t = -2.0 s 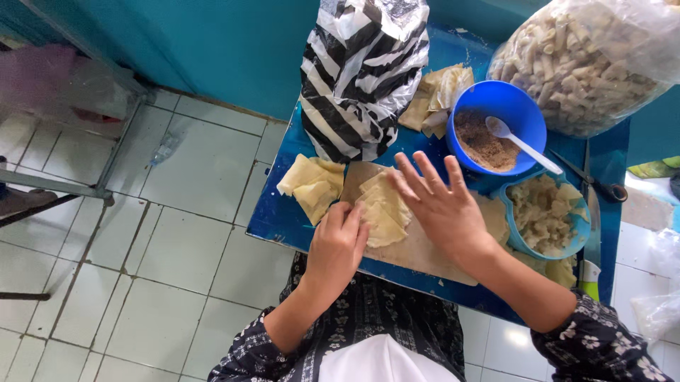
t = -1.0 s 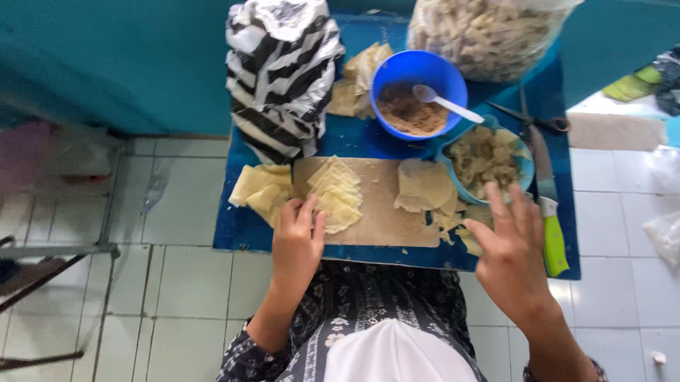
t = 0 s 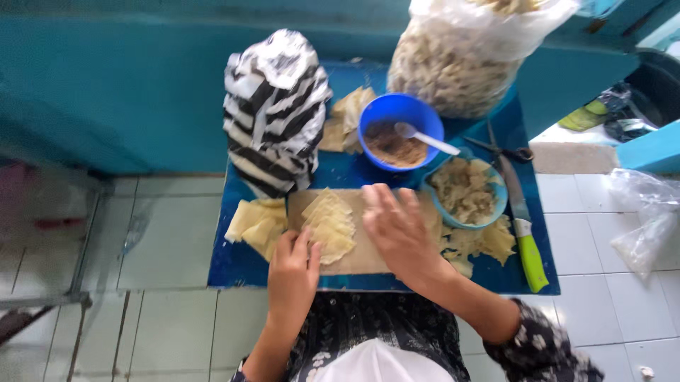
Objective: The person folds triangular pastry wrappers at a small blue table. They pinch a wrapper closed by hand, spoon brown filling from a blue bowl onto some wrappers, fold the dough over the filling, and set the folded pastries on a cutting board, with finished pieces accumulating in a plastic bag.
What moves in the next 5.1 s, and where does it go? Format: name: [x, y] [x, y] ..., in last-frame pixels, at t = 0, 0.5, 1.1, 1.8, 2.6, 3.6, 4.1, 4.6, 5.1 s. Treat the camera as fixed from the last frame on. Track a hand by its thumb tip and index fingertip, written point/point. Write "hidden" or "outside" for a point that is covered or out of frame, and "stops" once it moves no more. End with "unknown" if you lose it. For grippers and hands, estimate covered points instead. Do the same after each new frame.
triangular pastry wrapper: hidden hidden hidden [323, 246] [330, 246] [350, 249] [349, 249] [356, 243] [372, 247]
left hand: [318, 247]/[307, 230] [310, 245]/[299, 227] [312, 247]/[309, 241] [309, 231]/[300, 232] [314, 231]/[305, 235] [348, 268]/[341, 260] [350, 269]/[347, 262] [305, 233]/[301, 231] [324, 265]/[329, 248]
right hand: [382, 235]/[372, 214] [452, 264]/[445, 238] [361, 251]/[351, 223] [347, 257]/[330, 230] [358, 258]/[337, 239] [375, 248]/[371, 223] [367, 245]/[366, 199] [379, 241]/[383, 194] [396, 246]/[406, 200]

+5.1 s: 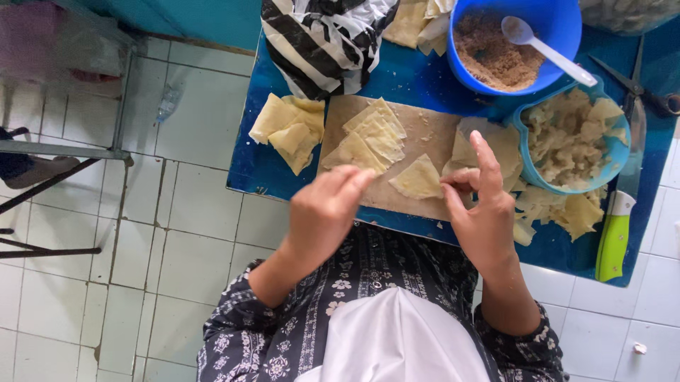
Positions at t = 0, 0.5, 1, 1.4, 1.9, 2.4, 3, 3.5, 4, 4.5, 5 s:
white plastic spoon: [546, 50] [542, 49] [525, 31] [538, 42] [518, 157] [454, 216] [532, 115] [521, 64] stops
triangular pastry wrapper: [418, 179] [421, 182] [417, 188] [419, 187] [419, 187] [418, 184] [422, 185] [421, 192] [419, 196] [417, 194] [416, 191]
left hand: [358, 188]/[369, 172] [399, 185]/[392, 182] [396, 192]/[394, 180] [397, 190]/[398, 180] [398, 197]/[398, 179] [398, 190]/[397, 172] [407, 189]/[410, 167] [406, 206]/[405, 195] [407, 208]/[405, 198] [399, 217]/[412, 197] [399, 211]/[410, 192]
right hand: [446, 185]/[480, 133] [545, 91]/[578, 53] [514, 25]/[512, 28] [572, 20]/[551, 30] [574, 152]/[549, 159] [473, 237]/[470, 227] [553, 147]/[571, 145] [495, 153]/[503, 154] [449, 208]/[445, 198] [428, 214]/[424, 200] [424, 206]/[430, 200]

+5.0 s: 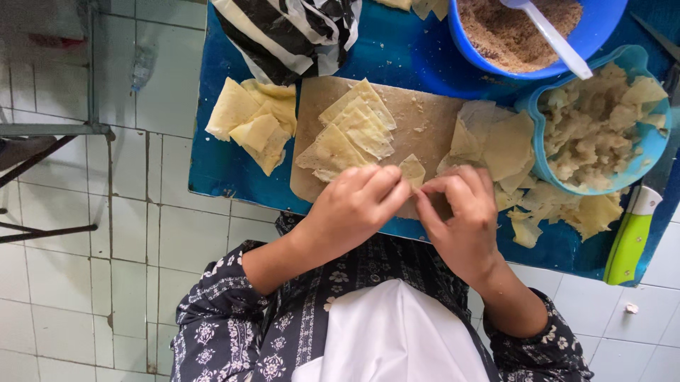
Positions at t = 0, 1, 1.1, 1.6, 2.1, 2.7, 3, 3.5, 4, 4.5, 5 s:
triangular pastry wrapper: [411, 176] [410, 175] [411, 175] [405, 175] [410, 169] [409, 185] [400, 175] outside hidden hidden hidden
triangular pastry wrapper: [328, 153] [328, 153] [328, 153] [328, 153] [328, 153] [328, 153] [328, 153] [328, 153] [328, 153] [345, 155] [390, 178]
left hand: [392, 200]/[404, 181] [385, 202]/[402, 180] [387, 199]/[401, 180] [391, 175]/[386, 160] [392, 189]/[407, 163] [398, 201]/[399, 166] [388, 186]/[389, 148] [317, 154]/[295, 117] [324, 151]/[320, 135] [340, 111]/[327, 113] [348, 144]/[337, 136]
right hand: [421, 191]/[427, 187] [421, 199]/[416, 186] [422, 193]/[419, 183] [412, 192]/[414, 179] [415, 188]/[417, 170] [418, 200]/[419, 171] [409, 189]/[411, 165] outside [537, 107]/[545, 59] [378, 181]/[363, 162] [437, 211]/[424, 190]

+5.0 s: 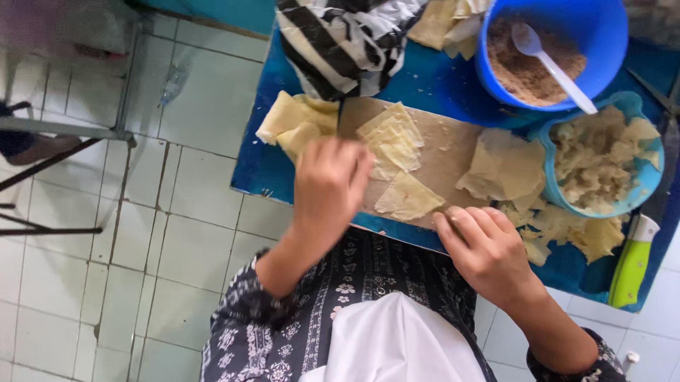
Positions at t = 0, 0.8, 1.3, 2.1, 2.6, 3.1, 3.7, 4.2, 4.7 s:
white plastic spoon: [552, 67] [554, 52] [566, 46] [442, 216] [410, 236] [635, 41] [573, 81] stops
triangular pastry wrapper: [407, 197] [400, 197] [393, 197] [395, 195] [403, 195] stops
left hand: [371, 163]/[362, 155] [382, 201]/[379, 187] [373, 198]/[371, 179] [379, 204]/[374, 178] [382, 201]/[374, 170] [390, 205]/[387, 189] [392, 210]/[388, 199] [389, 218]/[395, 198] [389, 228]/[396, 206]
right hand: [450, 231]/[440, 210] [539, 53]/[546, 49] [593, 43]/[574, 43] [482, 226]/[472, 216] [433, 273]/[434, 261] [674, 65]/[666, 54] [423, 207]/[430, 200] [417, 214]/[412, 201] [414, 217]/[414, 207]

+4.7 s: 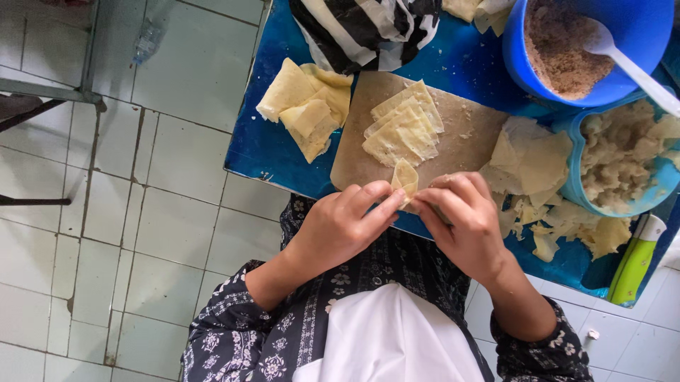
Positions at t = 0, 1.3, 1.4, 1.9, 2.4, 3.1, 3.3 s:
triangular pastry wrapper: [405, 184] [432, 168] [432, 166] [415, 186] stops
left hand: [391, 215]/[401, 192] [419, 191]/[417, 188] [420, 187]/[416, 184] [404, 217]/[417, 202] [407, 211]/[407, 197] [397, 206]/[409, 182] [397, 191]/[408, 167]
right hand: [417, 204]/[419, 194] [436, 193]/[437, 180] [436, 191]/[436, 177] [423, 210]/[425, 198] [420, 211]/[423, 197] [423, 200]/[424, 186] [425, 192]/[422, 167]

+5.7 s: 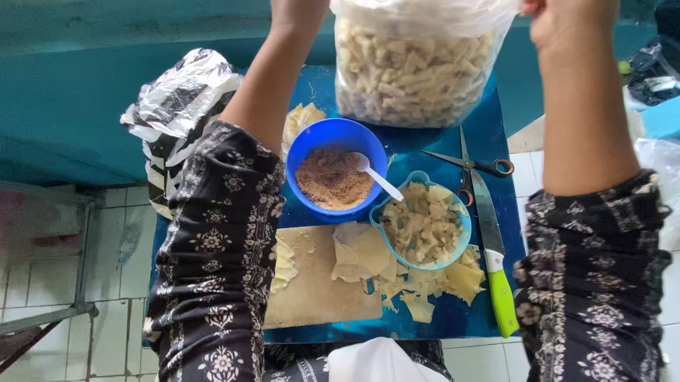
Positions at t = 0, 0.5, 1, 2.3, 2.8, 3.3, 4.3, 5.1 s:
white plastic spoon: [376, 176] [376, 176] [376, 176] [376, 176] [364, 155] [371, 152] [358, 278] [365, 282]
clear plastic bag of rolled pastries: hidden [413, 70] [362, 142] stops

